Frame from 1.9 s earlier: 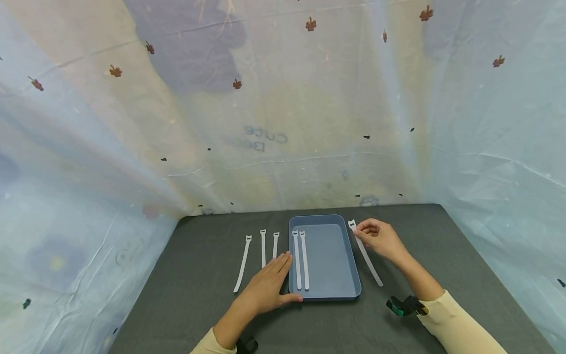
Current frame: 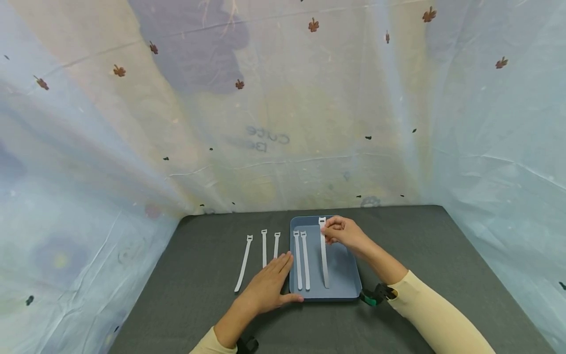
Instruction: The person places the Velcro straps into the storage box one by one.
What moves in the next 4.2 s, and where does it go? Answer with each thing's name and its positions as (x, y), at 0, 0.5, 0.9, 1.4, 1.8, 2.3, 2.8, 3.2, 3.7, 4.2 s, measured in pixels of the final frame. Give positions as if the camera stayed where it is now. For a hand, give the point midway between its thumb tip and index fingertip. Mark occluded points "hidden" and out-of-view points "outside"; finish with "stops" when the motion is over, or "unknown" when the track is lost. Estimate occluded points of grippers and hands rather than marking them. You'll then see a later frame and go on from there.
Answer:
white Velcro strap: (325, 254) (320, 253) (317, 256) (315, 257) stops
right hand: (319, 232) (315, 230) (312, 233) (310, 237) (309, 238) (309, 239) (309, 240) (310, 240) (312, 237) (319, 234)

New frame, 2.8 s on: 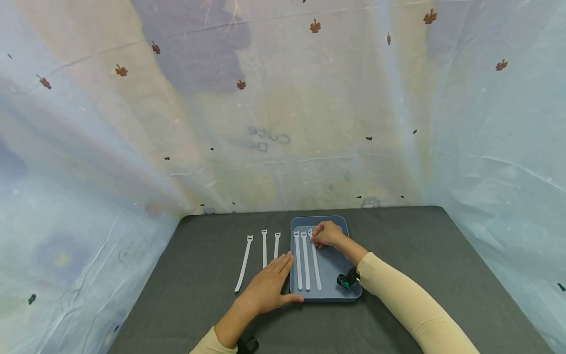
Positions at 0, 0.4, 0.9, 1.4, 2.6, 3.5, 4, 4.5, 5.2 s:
right hand: (310, 240) (310, 240) (313, 237) (320, 234) (338, 263) (343, 274) stops

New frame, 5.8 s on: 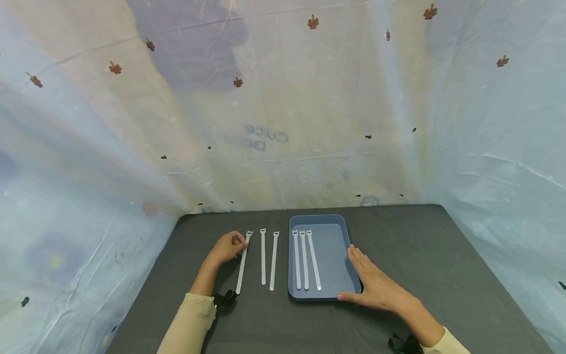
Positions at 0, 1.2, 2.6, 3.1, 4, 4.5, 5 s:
white Velcro strap: (243, 263) (273, 241) (321, 246) (329, 250) (339, 257) stops
left hand: (240, 245) (272, 222) (317, 226) (325, 229) (333, 240) stops

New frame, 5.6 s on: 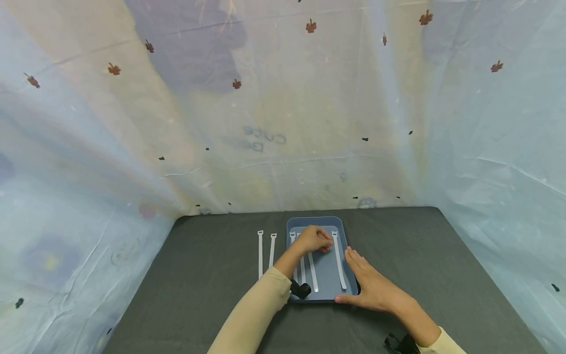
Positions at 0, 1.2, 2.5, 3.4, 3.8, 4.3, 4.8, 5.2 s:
left hand: (328, 244) (276, 233) (254, 242) stops

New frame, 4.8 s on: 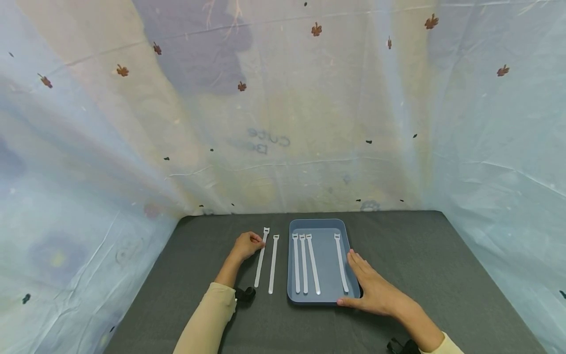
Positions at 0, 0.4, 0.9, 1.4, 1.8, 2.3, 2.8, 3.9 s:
white Velcro strap: (261, 258) (260, 256) (260, 253) (266, 244) (273, 236) (287, 235) (306, 242) (328, 249)
left hand: (257, 245) (257, 243) (257, 238) (264, 229) (270, 226) (285, 225) (304, 231) (324, 235)

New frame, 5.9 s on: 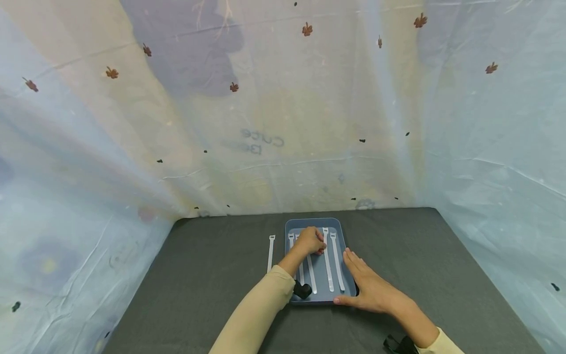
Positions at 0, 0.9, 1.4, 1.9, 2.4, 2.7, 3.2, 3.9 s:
left hand: (321, 246) (320, 243) (313, 237) (298, 233) (278, 232) (270, 234) (266, 241) (267, 248)

